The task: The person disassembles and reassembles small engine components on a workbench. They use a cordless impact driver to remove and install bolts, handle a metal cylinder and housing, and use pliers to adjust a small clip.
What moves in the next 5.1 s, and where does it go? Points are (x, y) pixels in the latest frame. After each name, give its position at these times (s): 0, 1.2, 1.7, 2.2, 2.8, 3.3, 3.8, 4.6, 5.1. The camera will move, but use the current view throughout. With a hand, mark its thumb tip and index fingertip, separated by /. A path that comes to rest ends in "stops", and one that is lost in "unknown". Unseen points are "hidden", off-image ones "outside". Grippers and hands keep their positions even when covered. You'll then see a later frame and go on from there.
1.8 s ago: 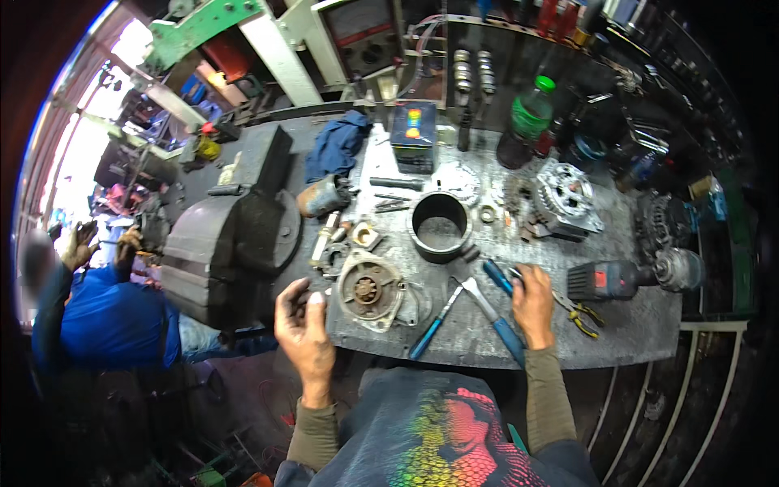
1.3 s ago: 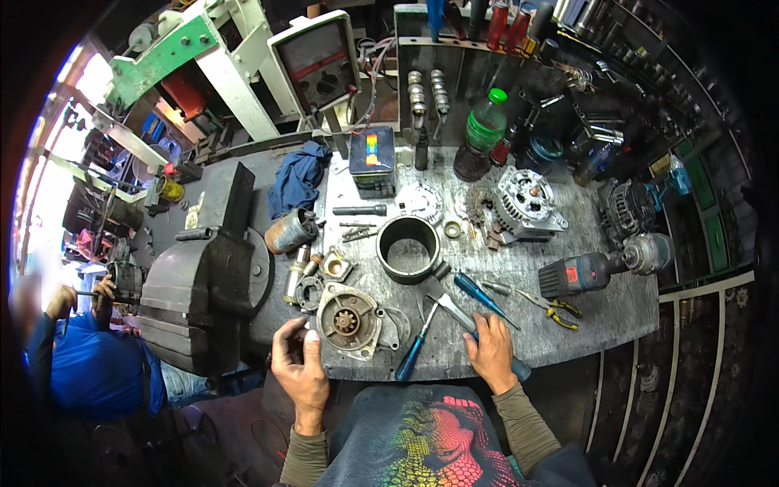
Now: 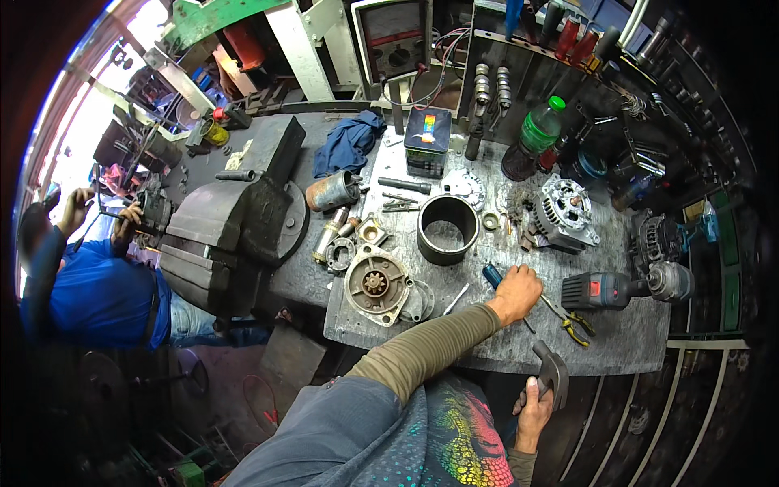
claw hammer with blue handle: (544, 384) hidden hidden (511, 332) (528, 338) stops
small dark metal ring piece: hidden hidden hidden hidden hidden hidden hidden (638, 58) (658, 105)
left hand: (524, 295)/(528, 289) (491, 289)/(492, 277) (496, 297)/(498, 279) (426, 269)/(414, 245) (409, 269)/(403, 245) (402, 269)/(395, 248) (401, 270)/(392, 249) (401, 274)/(393, 251) (401, 267)/(392, 243)
right hand: (532, 378)/(529, 381) (499, 338)/(519, 330) (505, 328)/(521, 313) (498, 331)/(516, 317) (569, 188)/(572, 181) (626, 76)/(631, 73) (625, 63)/(638, 62) (646, 62)/(645, 63) (675, 117)/(659, 102)

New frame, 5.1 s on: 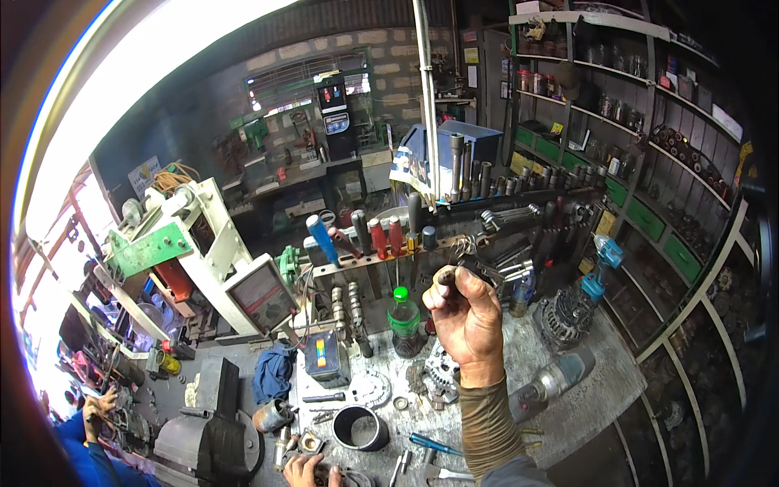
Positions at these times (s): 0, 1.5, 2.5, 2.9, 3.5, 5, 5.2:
claw hammer with blue handle: (460, 476) (460, 476) (460, 476) (460, 476) (460, 476) (480, 476) (480, 473)
small dark metal ring piece: (446, 278) (390, 456) (399, 456) (401, 454) (403, 464) outside outside
left hand: (334, 468)/(318, 455) (382, 475)/(369, 455) (404, 462)/(397, 445) (396, 468)/(392, 453) (408, 477)/(393, 467) outside outside
right hand: (467, 273)/(447, 272) (410, 454)/(397, 437) (424, 451)/(406, 442) (413, 450)/(408, 442) (408, 458)/(405, 454) (452, 479)/(454, 467) (455, 479)/(454, 465)

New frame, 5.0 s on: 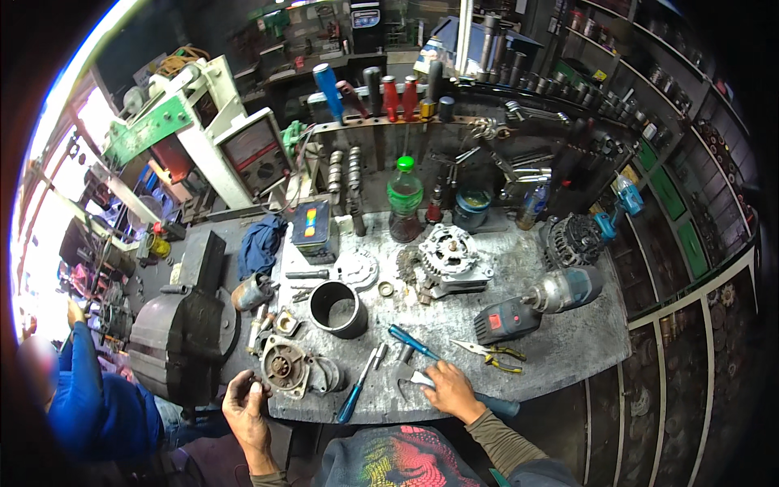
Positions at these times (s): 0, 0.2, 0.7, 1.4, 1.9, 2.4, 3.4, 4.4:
claw hammer with blue handle: (453, 391) (454, 388) (458, 381) (452, 381) (452, 381) (384, 375) (312, 374) (314, 375)
small dark metal ring piece: (256, 380) (245, 378) (270, 367) (281, 378) (283, 377) (287, 380) (294, 377) (296, 374)
left hand: (256, 384)/(252, 373) (250, 382)/(242, 371) (270, 373)/(267, 363) (280, 386)/(275, 375) (284, 384)/(278, 375) (296, 383)/(272, 363) (301, 378)/(289, 371) (305, 377)/(292, 368)
right hand: (424, 388)/(428, 375) (427, 388)/(429, 372) (435, 384)/(438, 367) (434, 385)/(437, 368) (437, 385)/(437, 367) (359, 405)/(375, 400) (300, 400)/(290, 380) (301, 397)/(288, 376)

